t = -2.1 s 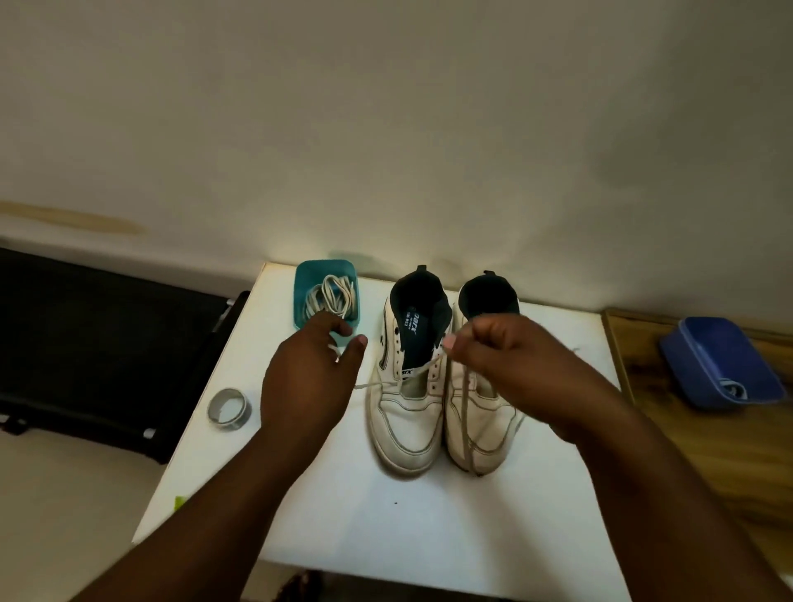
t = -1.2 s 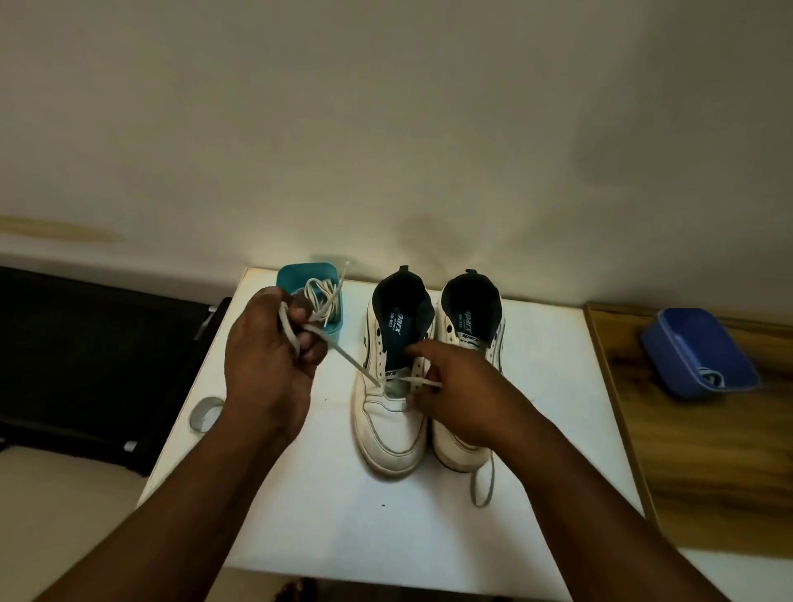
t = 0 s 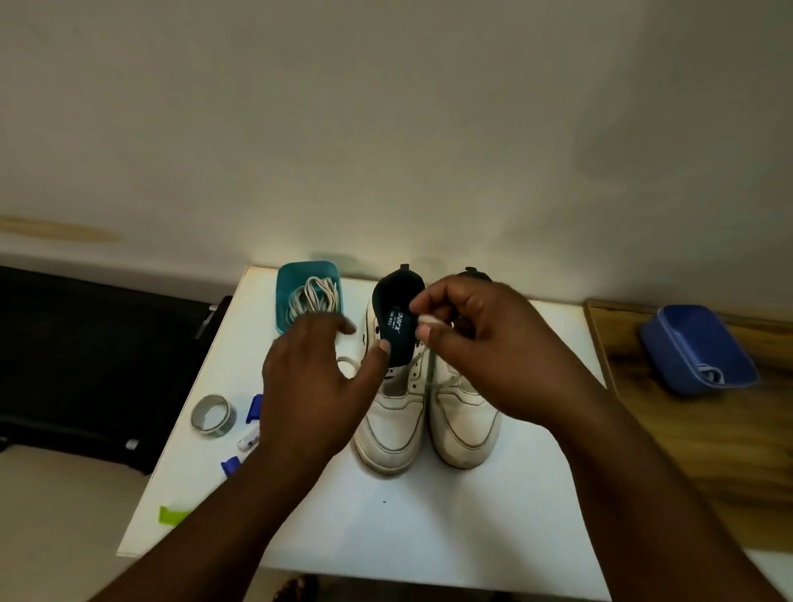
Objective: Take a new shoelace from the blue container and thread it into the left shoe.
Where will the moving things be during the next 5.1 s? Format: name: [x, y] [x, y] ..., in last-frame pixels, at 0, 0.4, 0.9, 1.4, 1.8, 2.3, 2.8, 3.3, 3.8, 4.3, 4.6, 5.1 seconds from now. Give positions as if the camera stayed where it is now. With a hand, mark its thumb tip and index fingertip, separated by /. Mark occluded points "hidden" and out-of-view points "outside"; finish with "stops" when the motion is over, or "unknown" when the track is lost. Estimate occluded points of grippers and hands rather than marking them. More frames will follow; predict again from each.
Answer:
white shoelace: [420, 348] [416, 309] [414, 369] [401, 378] [403, 377] [399, 380] [411, 385] [411, 388] [415, 391] [407, 392] [406, 393] [409, 388]
left hand: [380, 338]/[358, 324] [364, 326]/[380, 354] [404, 365]/[422, 343] [409, 377]/[412, 356] [405, 370]/[413, 355] [391, 374]/[393, 367] [407, 373]/[405, 372] [401, 376]/[406, 374] [408, 376]/[407, 373] [400, 384]/[405, 377] [398, 382]/[401, 380] [398, 378]/[400, 377]
right hand: [420, 326]/[411, 309] [472, 299]/[458, 293] [421, 366]/[424, 373] [409, 372]/[414, 374] [407, 356]/[403, 363] [406, 378]/[423, 394] [430, 378]/[420, 386] [425, 375]/[417, 386] [425, 390]/[422, 392] [416, 389]/[419, 393] [416, 389]/[419, 390] [418, 383]/[415, 384]

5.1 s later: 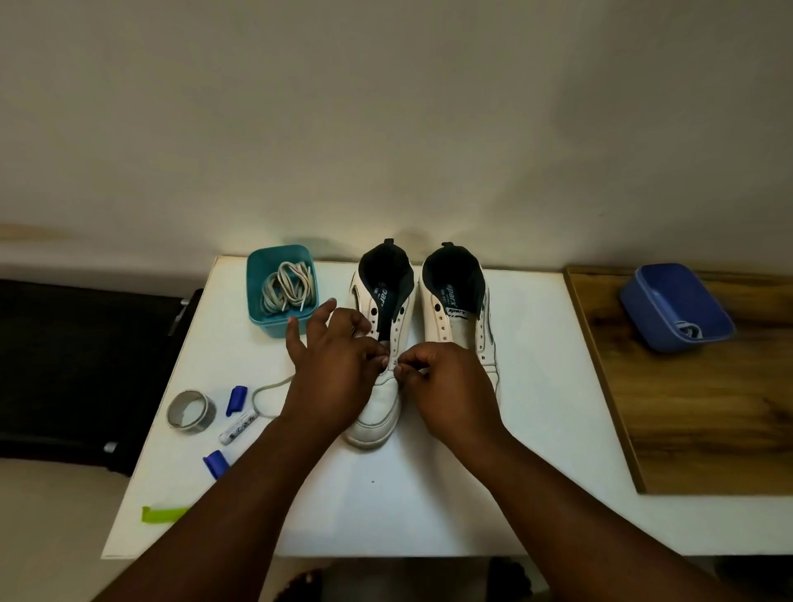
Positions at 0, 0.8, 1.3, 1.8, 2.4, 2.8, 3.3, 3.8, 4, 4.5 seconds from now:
white shoelace: [390, 367] [412, 352] [427, 348] [485, 307] [522, 176] [455, 186] [414, 242] [418, 270] [415, 273] [432, 281]
left hand: [379, 359]/[382, 358] [398, 371]/[377, 313] [313, 371]/[324, 365] [304, 219]/[320, 242] outside outside/[434, 55] [319, 126]/[310, 134] [427, 166]/[441, 144] [406, 162]/[426, 170] [418, 156]/[438, 164]
right hand: [399, 362]/[397, 363] [540, 274]/[530, 274] outside outside outside [487, 59]/[430, 6] [450, 125]/[443, 105] [424, 166]/[437, 151] [439, 167]/[443, 149] [445, 150]/[431, 137]

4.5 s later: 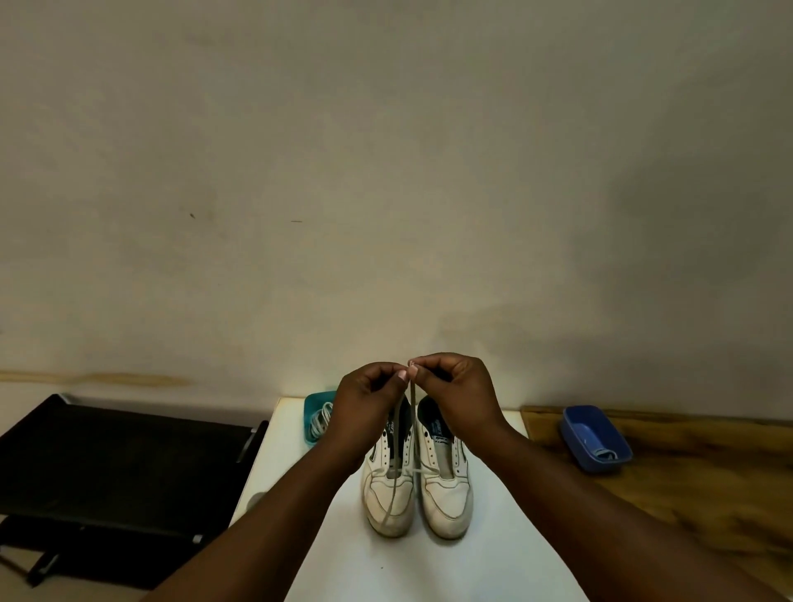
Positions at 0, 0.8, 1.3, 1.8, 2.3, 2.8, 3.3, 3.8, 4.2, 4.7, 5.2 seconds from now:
white shoelace: [410, 416] [409, 389] [417, 382] [422, 380] [417, 381] [414, 381] [419, 379] [426, 377] [426, 375] [432, 377] [419, 367]
white sneaker: [390, 470] [390, 470] [391, 448] [395, 454] [393, 452] [395, 458] [396, 460] [397, 464] [398, 466] [397, 469] [395, 471]
left hand: [405, 370]/[412, 372] [413, 519]/[413, 510] [404, 460]/[407, 463] [400, 472]/[400, 471] [392, 485]/[397, 471] [400, 498]/[404, 484] [421, 488]/[398, 463] [418, 489]/[403, 456] [419, 479]/[412, 469] [410, 475]/[410, 470] [413, 497]/[364, 438]
right hand: [414, 368]/[409, 363] [428, 306]/[424, 306] [432, 312]/[426, 309] [441, 306]/[435, 305] [436, 304]/[432, 300] [437, 302]/[433, 296] [443, 303]/[439, 298] [450, 273]/[446, 269] [448, 282]/[444, 276] [456, 292]/[450, 287] [442, 273]/[437, 268]

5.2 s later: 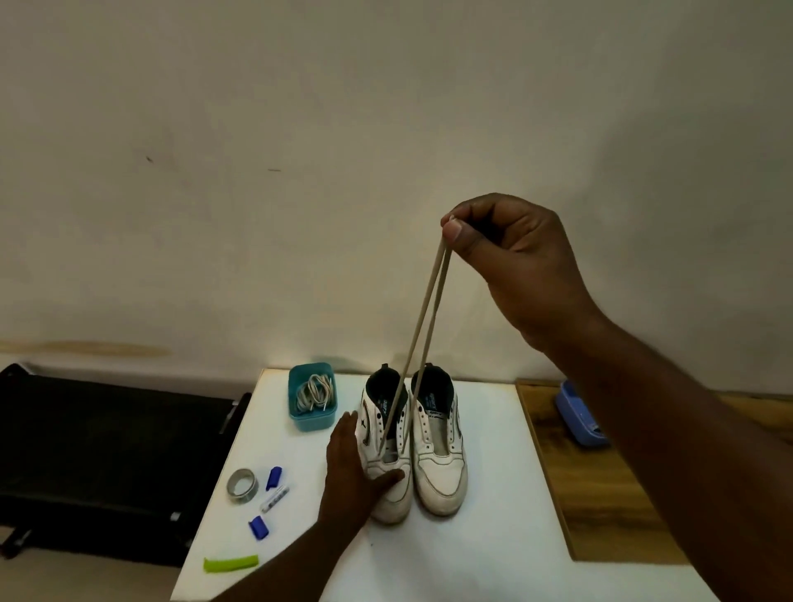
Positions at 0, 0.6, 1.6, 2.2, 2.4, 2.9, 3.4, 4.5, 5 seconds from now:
white shoelace: [419, 341] [415, 348] [403, 450] [384, 469] [397, 449] [385, 457] [397, 455] stops
left hand: [405, 475]/[353, 413] [407, 384]/[413, 390] [369, 447]/[386, 455] [361, 478]/[362, 483] [381, 444]/[390, 444] [383, 434]/[384, 435] [394, 446]/[401, 444] [399, 444]/[390, 426] [401, 445]/[395, 404]
right hand: [449, 228]/[444, 221] [441, 233]/[437, 232] [408, 443]/[405, 455] [399, 431]/[388, 461] [375, 460]/[383, 488] [394, 447]/[406, 450] [405, 448]/[403, 457] [406, 446]/[402, 449] [411, 442]/[414, 448]

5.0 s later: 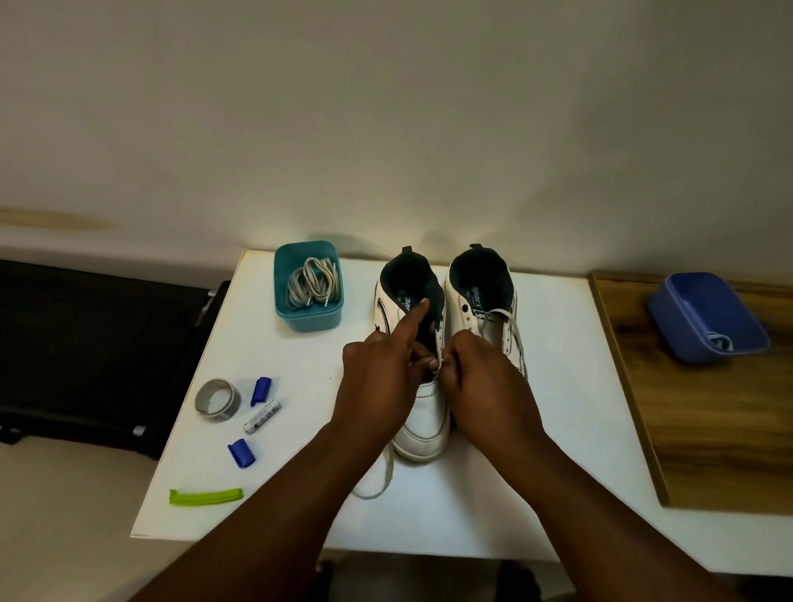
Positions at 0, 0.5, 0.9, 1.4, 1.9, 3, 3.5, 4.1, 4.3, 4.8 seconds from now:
white shoelace: [434, 372] [433, 366] [467, 350] [430, 370] [495, 356] [435, 363] [414, 370] [400, 365] stops
left hand: [435, 357]/[427, 300] [408, 357]/[434, 315] [413, 367]/[427, 324] [410, 357]/[401, 301] [466, 379]/[455, 422] [415, 325]/[427, 325] [412, 340]/[379, 362] [387, 345]/[391, 362] [389, 343]/[393, 363] [396, 362]/[395, 364]
right hand: [450, 354]/[454, 362] [458, 358]/[452, 340] [590, 287]/[587, 289] [453, 384]/[448, 379] [621, 245]/[593, 240] [456, 323]/[425, 311] [427, 339]/[416, 326] [412, 357]/[410, 361] [414, 356]/[411, 361] [417, 363]/[403, 361]

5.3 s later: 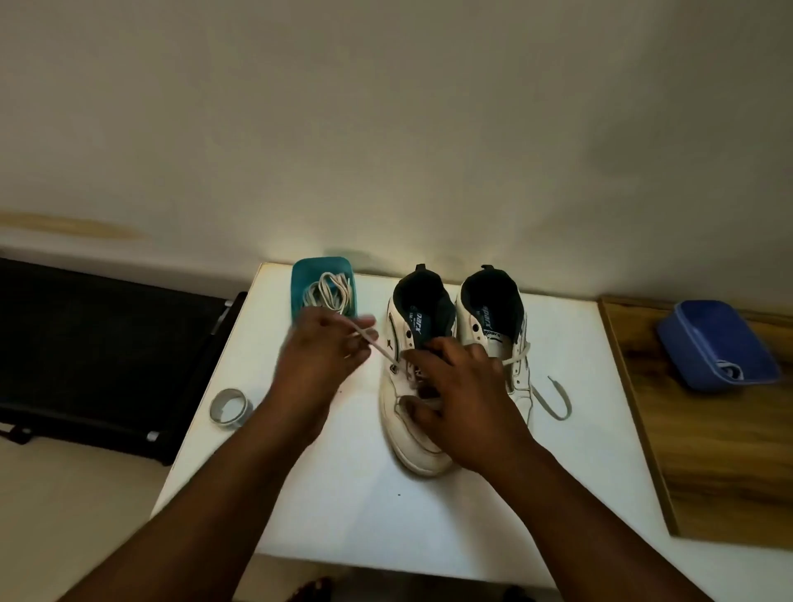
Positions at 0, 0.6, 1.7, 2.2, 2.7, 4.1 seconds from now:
white shoelace: [387, 355] [387, 368] [424, 380] [428, 379] [464, 364] [435, 388]
left hand: [342, 319]/[351, 321] [318, 326]/[318, 325] [393, 365]/[383, 366] [392, 368]/[385, 373] [422, 328]/[446, 322] [432, 356]/[396, 362]
right hand: [403, 398]/[405, 354] [403, 412]/[414, 343] [416, 407]/[439, 318] [482, 366]/[483, 364] [530, 313]/[518, 295] [455, 353]/[446, 341]

